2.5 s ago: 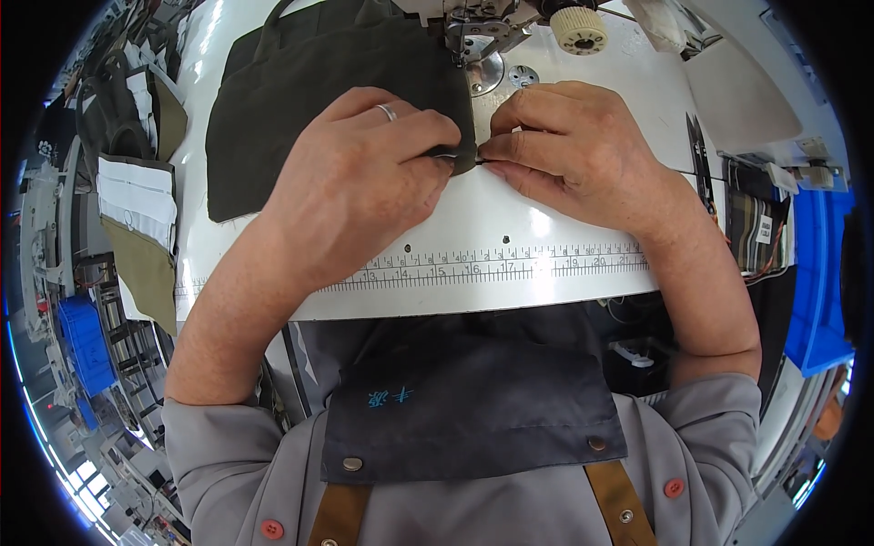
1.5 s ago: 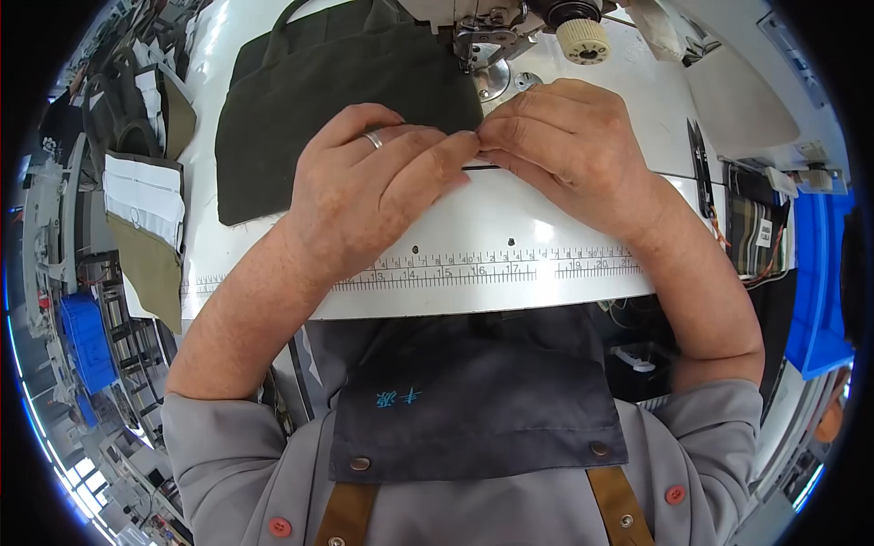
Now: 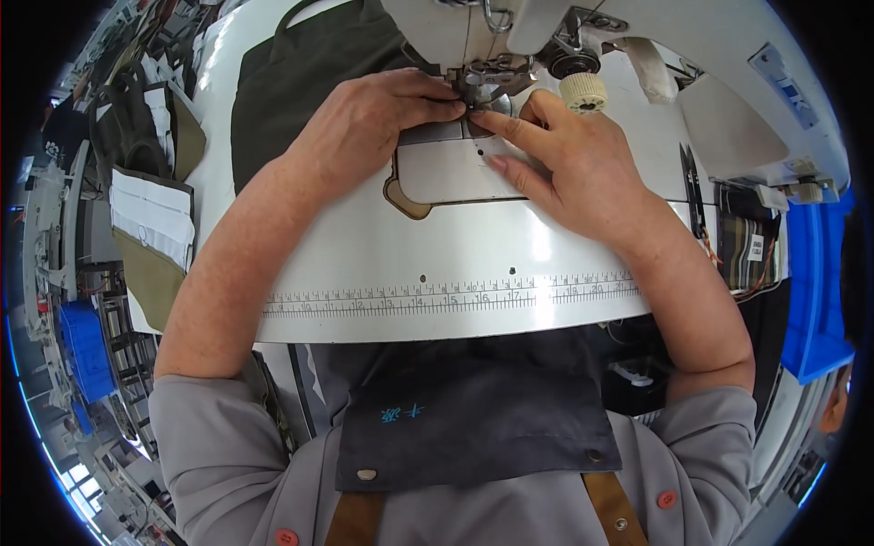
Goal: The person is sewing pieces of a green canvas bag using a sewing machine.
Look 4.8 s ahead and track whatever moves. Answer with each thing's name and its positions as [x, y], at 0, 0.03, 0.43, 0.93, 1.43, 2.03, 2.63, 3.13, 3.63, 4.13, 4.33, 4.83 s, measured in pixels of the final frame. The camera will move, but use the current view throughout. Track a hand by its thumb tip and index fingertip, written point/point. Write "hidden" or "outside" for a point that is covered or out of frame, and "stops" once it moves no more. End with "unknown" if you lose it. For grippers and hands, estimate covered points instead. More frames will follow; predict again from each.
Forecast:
dark green canvas bag panel with handles: [325, 71] [325, 70] [314, 92] [325, 201] [332, 201] [368, 244] [370, 227] [373, 229] [374, 230] [372, 224] [373, 223] [366, 192]
left hand: [405, 114]/[457, 106] [406, 113]/[457, 105] [405, 127]/[459, 105] [423, 176]/[456, 117] [439, 173]/[463, 109] [467, 188]/[469, 119] [469, 154]/[459, 94] [453, 344]/[470, 288] [428, 300]/[425, 301] [446, 323]/[438, 314] [451, 334]/[455, 290] [459, 245]/[478, 172]
right hand: [499, 163]/[488, 124] [499, 163]/[488, 124] [497, 161]/[489, 122] [496, 162]/[486, 123] [505, 152]/[506, 127] [503, 154]/[493, 125] [502, 154]/[492, 124] [511, 180]/[498, 160] [484, 311]/[483, 283] [491, 316]/[488, 305] [502, 323]/[497, 312] [504, 281]/[511, 281]

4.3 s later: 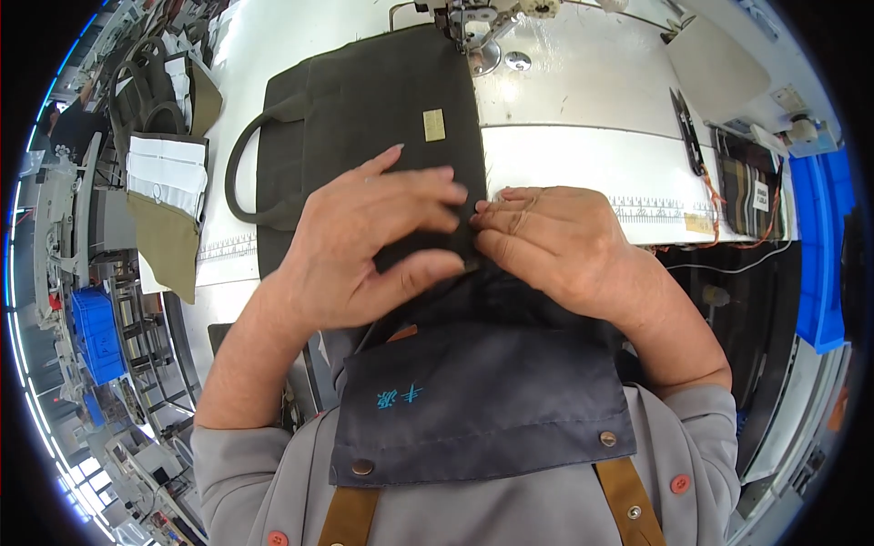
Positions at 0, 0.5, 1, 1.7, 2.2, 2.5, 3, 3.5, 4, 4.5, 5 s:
dark green canvas bag panel with handles: [371, 150] [367, 132] [358, 73] [356, 49] [345, 29] [344, 31] [323, 64] [323, 60] [378, 178] [381, 168] [366, 171]
left hand: [448, 259]/[451, 214] [457, 183]/[472, 114] [449, 96]/[446, 45] [440, 124]/[458, 100] [433, 79]/[451, 64] [431, 77]/[453, 62] [427, 97]/[455, 69] [421, 87]/[454, 60] [431, 114]/[448, 70] [421, 112]/[446, 71] [433, 128]/[446, 72]
right hand: [501, 252]/[494, 236] [501, 210]/[507, 206] [484, 128]/[503, 122] [490, 106]/[487, 93] [487, 95]/[480, 74] [489, 92]/[485, 73] [495, 87]/[484, 74] [487, 89]/[481, 75] [479, 86]/[469, 73] [469, 86]/[475, 79] [613, 144]/[617, 129]

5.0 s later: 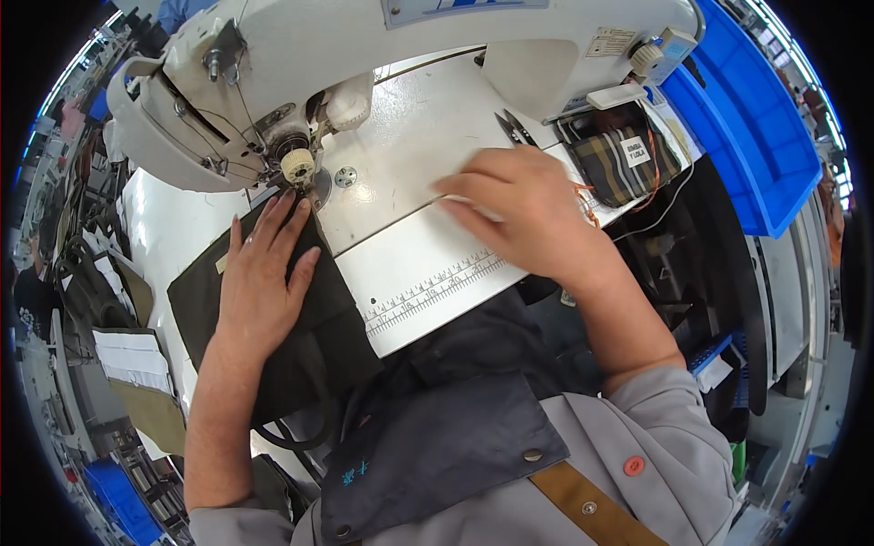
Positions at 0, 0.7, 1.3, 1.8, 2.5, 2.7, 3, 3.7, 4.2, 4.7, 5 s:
dark green canvas bag panel with handles: [277, 314] [281, 310] [268, 312] [269, 304] [268, 302] [267, 303] [271, 309] [264, 297] [254, 266] stops
left hand: [314, 258]/[306, 204] [383, 394]/[337, 319] [380, 354]/[355, 293] [344, 319]/[346, 293] [343, 320]/[348, 303] [346, 322]/[348, 306] [369, 346]/[355, 296] [340, 308]/[353, 269] [307, 259]/[328, 230] [314, 250]/[317, 234] [308, 241]/[308, 232]
right hand: [456, 205]/[453, 190] [612, 143]/[633, 130] [391, 288]/[381, 269] [394, 313]/[393, 301] [396, 313]/[406, 301] [396, 311]/[399, 301] [389, 283]/[374, 261] [359, 238]/[344, 227] [355, 215]/[338, 193] [357, 216]/[357, 207] [350, 219]/[339, 205]

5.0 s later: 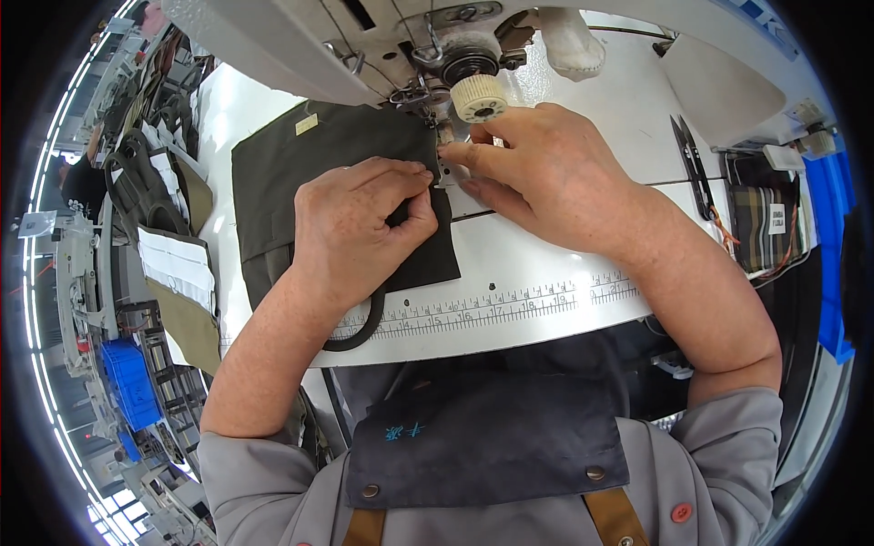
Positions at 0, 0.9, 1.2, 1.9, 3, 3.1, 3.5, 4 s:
dark green canvas bag panel with handles: [341, 202] [346, 199] [347, 199] [352, 197] [330, 138] [333, 133] [334, 218] [321, 251]
left hand: [417, 191]/[420, 181] [424, 203]/[425, 194] [415, 221]/[431, 197] [428, 251]/[442, 198] [421, 152]/[421, 118] [433, 159]/[425, 110] [437, 316]/[420, 219] [338, 385]/[318, 370]
right hand: [476, 179]/[466, 158] [484, 227]/[501, 218] [487, 222]/[505, 215] [497, 214]/[474, 196] [485, 166]/[473, 135] [490, 167]/[475, 137] [497, 166]/[482, 137] [491, 156]/[472, 130]

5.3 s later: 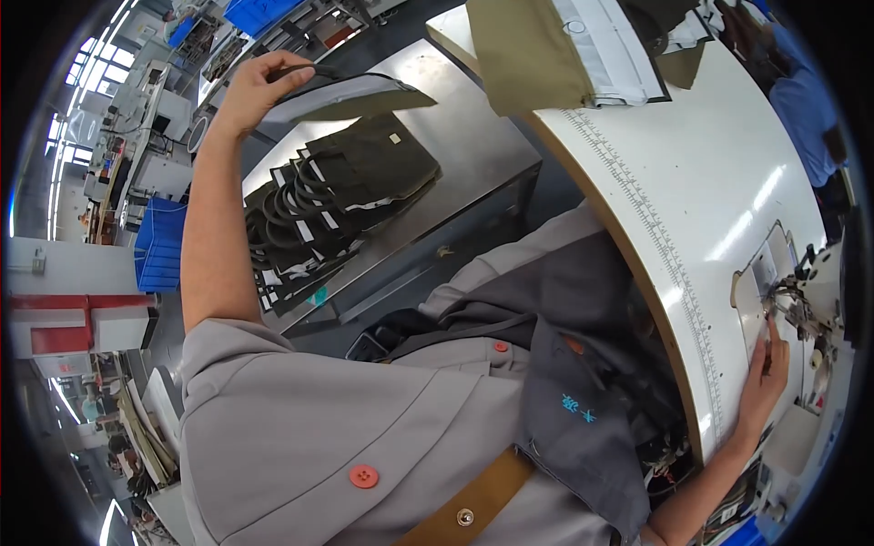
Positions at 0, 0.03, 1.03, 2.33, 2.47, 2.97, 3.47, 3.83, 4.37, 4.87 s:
dark green canvas bag panel with handles: [348, 96] [351, 96] [366, 164] [419, 181] [419, 181] [419, 181] [419, 181] [419, 181] hidden hidden
dark green canvas bag panel with handles: [580, 48] [580, 48] [580, 48] [523, 12] outside [668, 250] [684, 287] [687, 258] [682, 250] [682, 247]
left hand: [308, 75]/[309, 70] [313, 79]/[314, 73] [301, 153]/[294, 148] outside outside [743, 129]/[728, 117] [710, 309]/[735, 291] [729, 292]/[741, 277] [714, 316]/[728, 296] [715, 310]/[727, 298]
right hand: [763, 341]/[770, 317] [764, 343]/[770, 319] [764, 353]/[771, 330] [738, 321]/[749, 309] [739, 317]/[747, 308] [738, 315]/[743, 306] [744, 339]/[750, 327] [735, 342]/[746, 324] [722, 345]/[738, 321] [726, 342]/[737, 326]

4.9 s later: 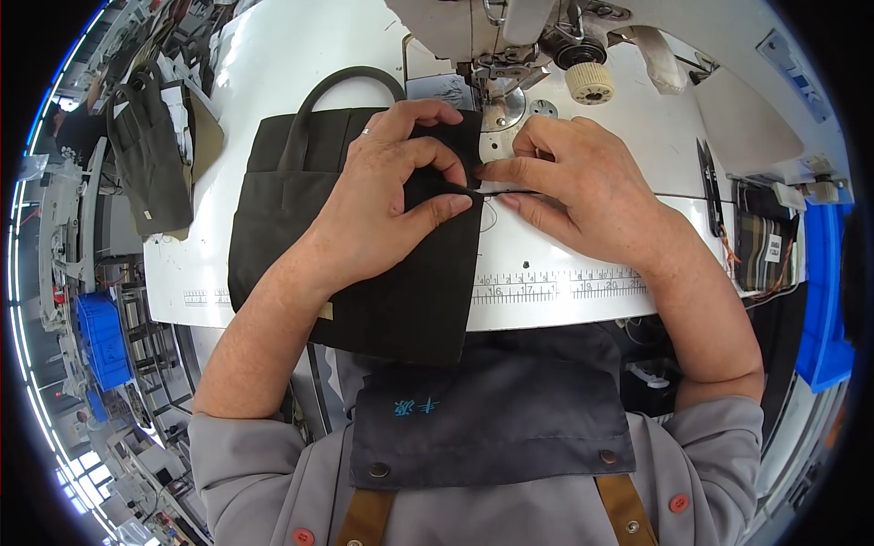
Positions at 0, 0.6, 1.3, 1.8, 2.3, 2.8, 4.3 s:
dark green canvas bag panel with handles: [352, 235] [351, 244] [338, 224] [346, 236] [361, 235] [380, 239] [378, 247]
left hand: [456, 206]/[446, 185] [452, 214]/[446, 195] [421, 301]/[411, 285] [336, 197]/[348, 206] [320, 198]/[338, 199] [356, 217]/[371, 211] [375, 233]/[361, 241]
right hand: [512, 202]/[498, 177] [503, 212]/[490, 196] [494, 211]/[486, 193] [470, 223]/[469, 194] [451, 202]/[456, 182] [464, 184]/[456, 169] [456, 199]/[450, 190]

